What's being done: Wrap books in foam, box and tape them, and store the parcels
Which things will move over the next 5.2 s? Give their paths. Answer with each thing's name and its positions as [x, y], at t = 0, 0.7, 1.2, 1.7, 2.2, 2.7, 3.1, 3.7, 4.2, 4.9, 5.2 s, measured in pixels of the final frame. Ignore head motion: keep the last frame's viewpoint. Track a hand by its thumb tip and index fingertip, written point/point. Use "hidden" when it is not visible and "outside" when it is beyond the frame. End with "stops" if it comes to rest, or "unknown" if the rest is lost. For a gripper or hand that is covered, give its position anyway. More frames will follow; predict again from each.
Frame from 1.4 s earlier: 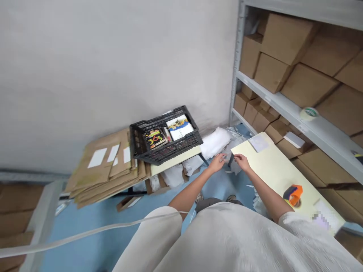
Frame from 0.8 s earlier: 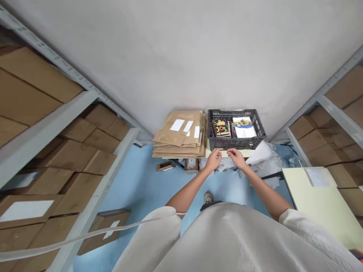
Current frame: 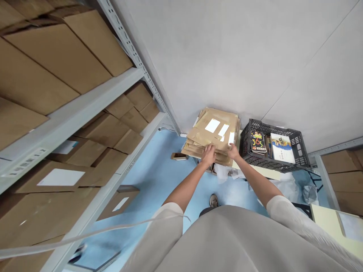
small cardboard box with white labels: [217, 128] [217, 125] [245, 128] [276, 155] [320, 213] [351, 251] outside outside outside outside outside
left hand: [214, 154]/[216, 147] [213, 148]/[216, 141] [218, 151]/[221, 144] [266, 141]/[264, 133] [328, 187]/[325, 183] [362, 227]/outside outside outside outside outside outside
right hand: [226, 149]/[228, 144] [232, 138]/[231, 135] [265, 137]/[263, 133] [324, 176]/[315, 168] outside unknown

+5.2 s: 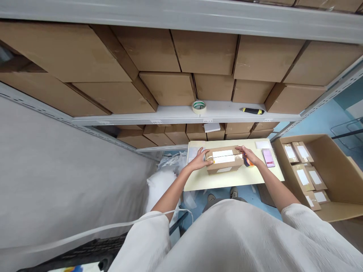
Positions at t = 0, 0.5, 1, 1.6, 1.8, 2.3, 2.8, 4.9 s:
orange and blue tape dispenser: [248, 162] [248, 162] [248, 162] [248, 162] [247, 156] [246, 157] [253, 149] [232, 155]
left hand: [212, 164]/[209, 151] [215, 159]/[212, 146] [219, 165]/[216, 152] [229, 168]/[232, 162] stops
right hand: [241, 146]/[235, 149] [238, 155]/[238, 149] [241, 161]/[241, 154] [242, 158]/[241, 154] [246, 160]/[246, 159] [246, 162]/[246, 162] [258, 152]/[256, 151] [240, 161]/[237, 155]

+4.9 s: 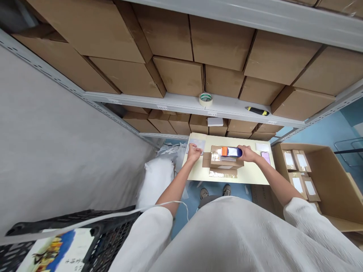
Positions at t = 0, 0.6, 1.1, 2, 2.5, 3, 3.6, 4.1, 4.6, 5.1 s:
small cardboard box with white labels: [223, 161] [223, 161] [223, 161] [227, 159] [230, 159] stops
orange and blue tape dispenser: [231, 152] [232, 151] [231, 152] [247, 155] [265, 158] [254, 158] [246, 156] [243, 156] [248, 157] [250, 153]
right hand: [238, 159]/[235, 152] [238, 157]/[237, 151] [237, 157]/[236, 151] [257, 160]/[254, 156] [272, 164]/[270, 159] [261, 163]/[258, 158] [251, 160]/[247, 155] [248, 158]/[245, 154] [249, 162]/[248, 157] [252, 157]/[253, 155]

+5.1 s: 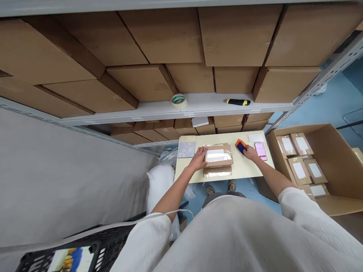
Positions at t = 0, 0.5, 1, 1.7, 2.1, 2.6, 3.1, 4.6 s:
small cardboard box with white labels: [218, 157] [218, 157] [217, 157] [216, 158] [216, 145] [217, 152] [215, 148] [214, 152]
left hand: [207, 163]/[208, 149] [207, 163]/[207, 149] [208, 157]/[204, 145] [205, 150]/[203, 144] [203, 152]/[201, 147] [205, 151]/[200, 144] [195, 142]/[197, 141] [206, 167]/[206, 150]
right hand: [244, 150]/[245, 149] [244, 154]/[244, 150] [231, 148]/[234, 145] [229, 148]/[233, 142] [231, 150]/[235, 148] [232, 150]/[234, 146] [234, 144]/[236, 140] [225, 163]/[223, 140]

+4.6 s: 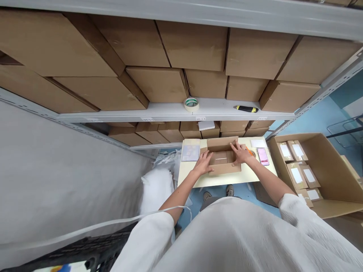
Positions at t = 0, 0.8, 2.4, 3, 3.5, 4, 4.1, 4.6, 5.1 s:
foam-wrapped book: [191, 153] [190, 152] [185, 145] [219, 137] [223, 156] [222, 157] [222, 157] [222, 157] hidden
left hand: [213, 171]/[214, 153] [186, 154]/[184, 152] [186, 152]/[180, 151] [205, 144]/[207, 139] [214, 154]/[216, 149] [198, 148]/[198, 144] [201, 152]/[201, 148] [207, 174]/[210, 158] [210, 160]/[212, 153]
right hand: [233, 166]/[230, 144] [234, 166]/[231, 144] [234, 166]/[231, 144] [234, 165]/[231, 144] [235, 161]/[237, 141] [247, 145]/[244, 143] [242, 148]/[241, 145] [235, 151]/[236, 140] [237, 151]/[234, 149]

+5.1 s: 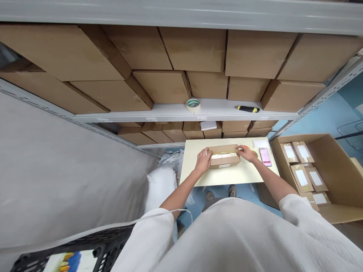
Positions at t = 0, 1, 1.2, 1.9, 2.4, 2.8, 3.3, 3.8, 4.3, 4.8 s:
orange and blue tape dispenser: [254, 154] [253, 149] [253, 150] [233, 140] [218, 152] [224, 151] [230, 151] [223, 152] [218, 152] [212, 153]
left hand: [210, 159]/[213, 152] [214, 161]/[217, 155] [213, 161]/[217, 155] [212, 159]/[216, 154] [211, 160]/[215, 153] [213, 149]/[213, 148] [221, 149]/[215, 145] [213, 150]/[207, 144] [200, 150]/[193, 146] [199, 153]/[192, 150]
right hand: [238, 151]/[236, 149] [248, 158]/[247, 157] [249, 158]/[248, 157] [243, 142]/[240, 142] [233, 148]/[233, 149] unknown

